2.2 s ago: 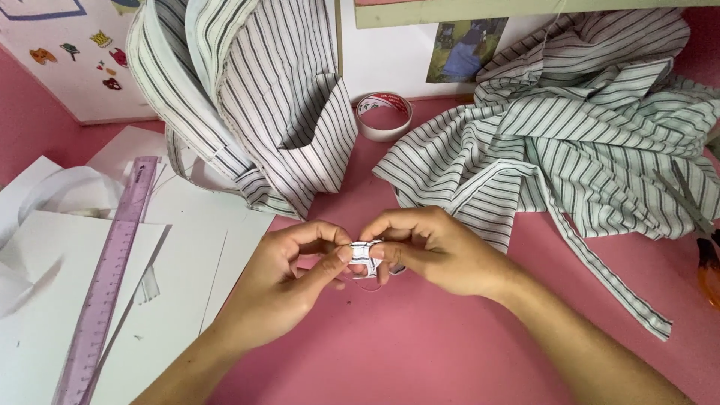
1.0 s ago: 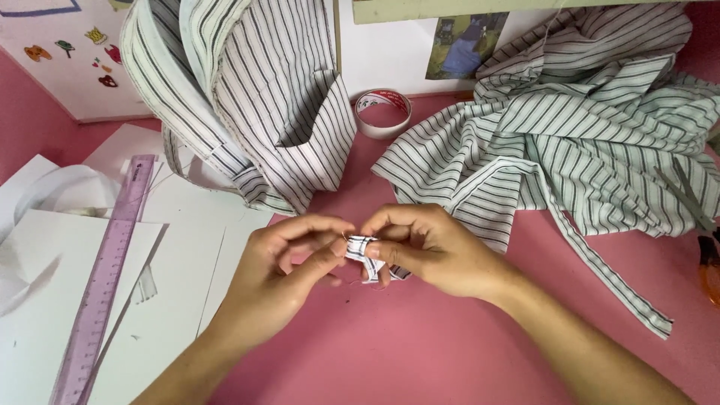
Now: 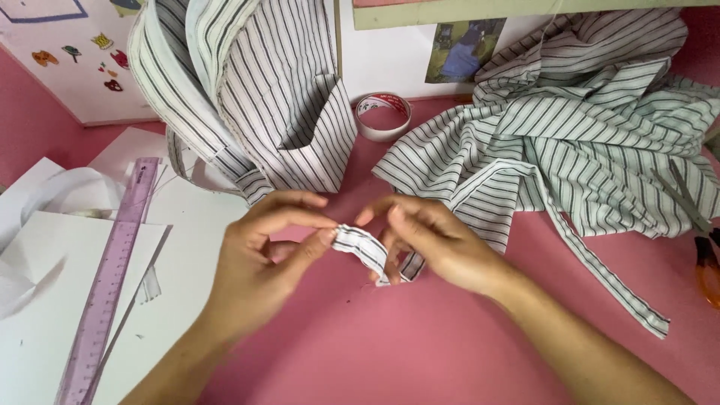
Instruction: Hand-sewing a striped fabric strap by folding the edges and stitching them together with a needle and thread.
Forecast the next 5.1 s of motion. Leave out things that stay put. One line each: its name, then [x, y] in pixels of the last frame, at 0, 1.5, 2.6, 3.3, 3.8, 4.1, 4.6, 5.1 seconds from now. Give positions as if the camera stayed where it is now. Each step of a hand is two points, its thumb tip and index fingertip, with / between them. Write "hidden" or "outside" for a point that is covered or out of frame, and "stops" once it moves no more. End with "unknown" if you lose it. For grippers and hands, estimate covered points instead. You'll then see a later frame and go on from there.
striped fabric strap: [369, 252] [398, 212] [341, 246] [353, 283] [370, 260] [377, 264] [375, 270] [385, 268]
sewing needle with thread: hidden [274, 184] hidden [288, 221] [342, 234] [344, 234] [341, 236] [348, 241]
left hand: [330, 237]/[337, 225] [258, 188]/[263, 188] [293, 213]/[303, 209] [280, 213]/[293, 191] [334, 248]/[338, 237] [339, 245]/[341, 224] [334, 240]/[341, 230] [336, 247]/[344, 242]
right hand: [391, 215]/[358, 224] [423, 170]/[412, 184] [349, 264]/[333, 229] [344, 288]/[346, 295] [359, 250]/[360, 260] [360, 245]/[356, 253] [356, 252]/[363, 269] [359, 243]/[356, 249]

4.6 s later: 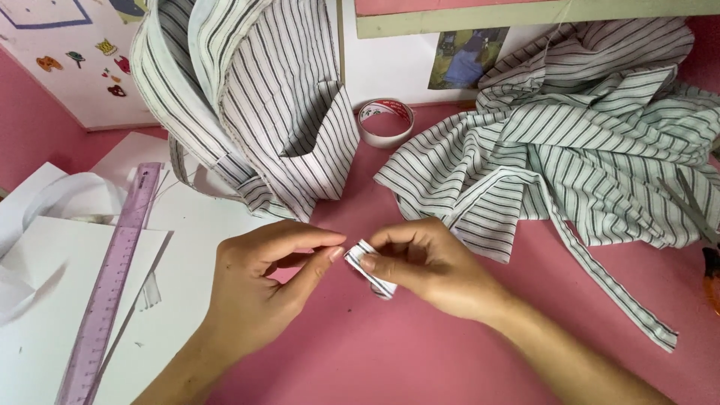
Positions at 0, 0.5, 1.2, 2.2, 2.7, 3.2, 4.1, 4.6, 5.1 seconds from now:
striped fabric strap: [378, 280] [387, 277] [375, 254] [372, 256] [373, 263] [369, 249] [375, 259] [377, 288] [379, 298]
sewing needle with thread: [343, 245] [350, 252] [347, 251] [345, 250] [345, 248] [357, 236] [352, 237] [360, 249] [347, 254]
left hand: [337, 250]/[343, 240] [338, 257]/[346, 253] [333, 259]/[343, 252] [330, 257]/[338, 264] [342, 262]/[343, 278] [354, 262]/[355, 245] [360, 267]/[350, 254] [349, 262]/[355, 246] [343, 253]/[353, 247]
right hand: [359, 261]/[365, 279] [362, 252]/[359, 258] [364, 256]/[355, 262] [365, 260]/[357, 257] [360, 260]/[354, 256] [373, 248]/[368, 241] [368, 254]/[360, 245] [364, 258]/[345, 242] [354, 267]/[362, 284]

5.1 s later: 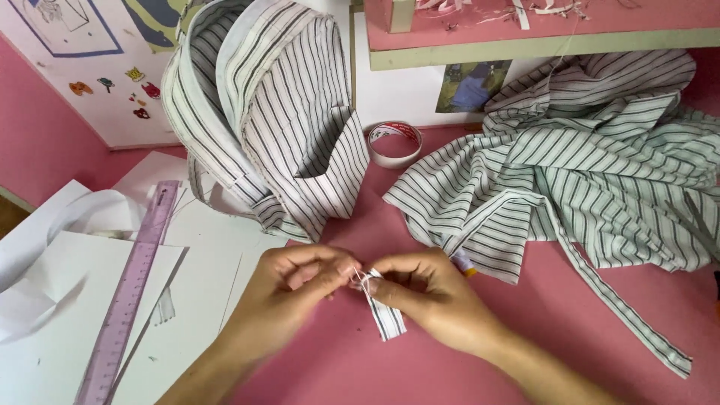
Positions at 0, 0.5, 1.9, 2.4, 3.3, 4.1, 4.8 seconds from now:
striped fabric strap: [387, 316] [387, 317] [396, 319] [398, 320] [396, 304] [360, 315] [361, 315]
sewing needle with thread: [357, 272] [341, 259] [348, 270] [356, 275] [364, 257] [360, 271] [369, 265]
left hand: [353, 271]/[362, 266] [332, 256]/[342, 257] [340, 252]/[345, 266] [351, 260]/[356, 272] [365, 281]/[364, 290] [345, 276]/[350, 274] [355, 276]/[355, 254]
right hand: [363, 285]/[371, 302] [364, 286]/[354, 290] [365, 286]/[366, 303] [360, 287]/[374, 306] [371, 262]/[365, 275] [363, 277]/[357, 270] [374, 270]/[366, 269]

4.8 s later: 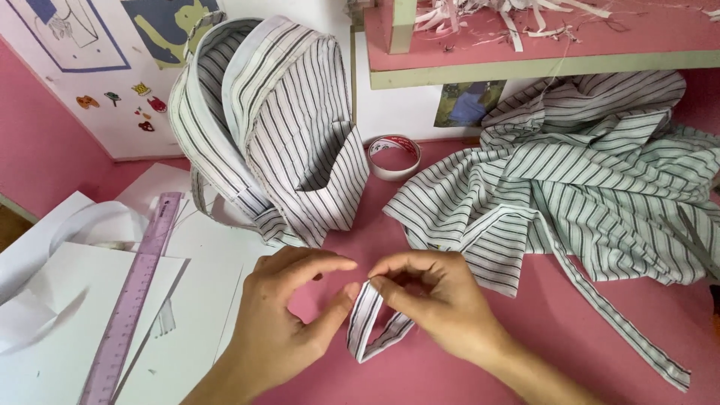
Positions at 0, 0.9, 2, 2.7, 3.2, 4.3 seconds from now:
striped fabric strap: [361, 327] [360, 322] [399, 345] [397, 352] [392, 351] [379, 324]
sewing needle with thread: [369, 278] [358, 275] [352, 284] [316, 254] [304, 249] [357, 275]
left hand: [355, 289]/[356, 267] [347, 277]/[348, 282] [347, 272]/[352, 284] [315, 253]/[323, 265] [319, 252]/[328, 260] [351, 288]/[352, 270]
right hand: [373, 283]/[366, 282] [375, 281]/[366, 276] [365, 315]/[356, 267] [362, 330]/[353, 284] [355, 322]/[350, 296] [371, 277]/[367, 294]

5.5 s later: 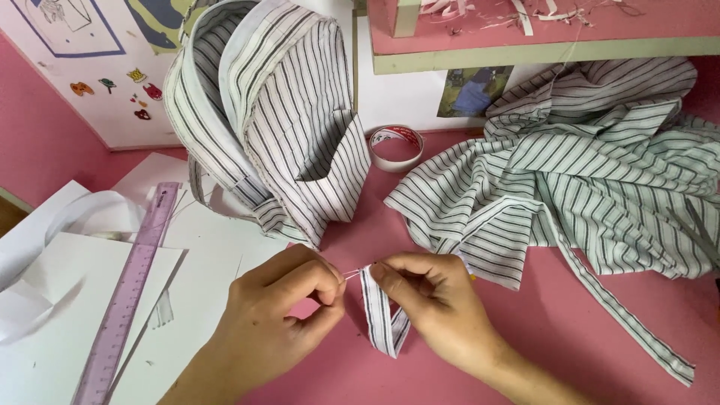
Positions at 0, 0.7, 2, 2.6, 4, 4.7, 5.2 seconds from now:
striped fabric strap: [379, 320] [364, 326] [376, 330] [384, 331] [384, 318] stops
sewing needle with thread: [351, 273] [350, 278] [342, 265] [343, 266] [367, 265] [356, 259] [360, 263]
left hand: [331, 285]/[322, 309] [345, 281]/[328, 314] [332, 253]/[337, 252] [330, 252]/[338, 252] [344, 273]/[350, 267] [346, 268]/[355, 269] [341, 268]/[353, 261]
right hand: [373, 272]/[367, 284] [363, 295]/[348, 294] [357, 298]/[350, 296] [357, 295]/[357, 300] [370, 273]/[359, 279] [373, 272]/[365, 277] [370, 279]/[361, 278]

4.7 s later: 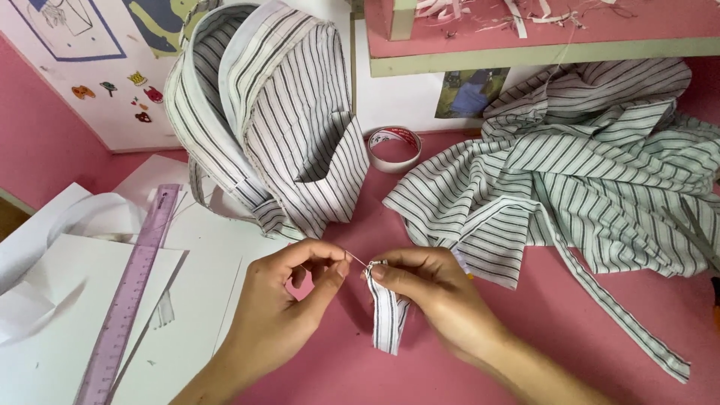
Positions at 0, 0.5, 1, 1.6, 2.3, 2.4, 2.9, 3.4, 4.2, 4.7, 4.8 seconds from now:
sewing needle with thread: [354, 259] [357, 262] [355, 273] [353, 277] [360, 274] [360, 273] [366, 281] [364, 263] [366, 270] stops
left hand: [344, 267]/[353, 268] [339, 267]/[351, 260] [348, 269]/[354, 262] [348, 268]/[355, 263] [353, 277]/[361, 267] [354, 282]/[363, 266] [371, 296]/[368, 271] [347, 270]/[353, 257] [348, 280]/[357, 267] [366, 287]/[370, 281] [364, 285]/[367, 286]
right hand: [371, 271]/[363, 277] [368, 278]/[359, 278] [362, 285]/[351, 289] [361, 288]/[356, 295] [363, 284]/[360, 297] [365, 281]/[359, 293] [370, 278]/[366, 290] [374, 269]/[371, 274] [377, 270]/[372, 272] [375, 274]/[372, 277] [375, 275]/[369, 278]

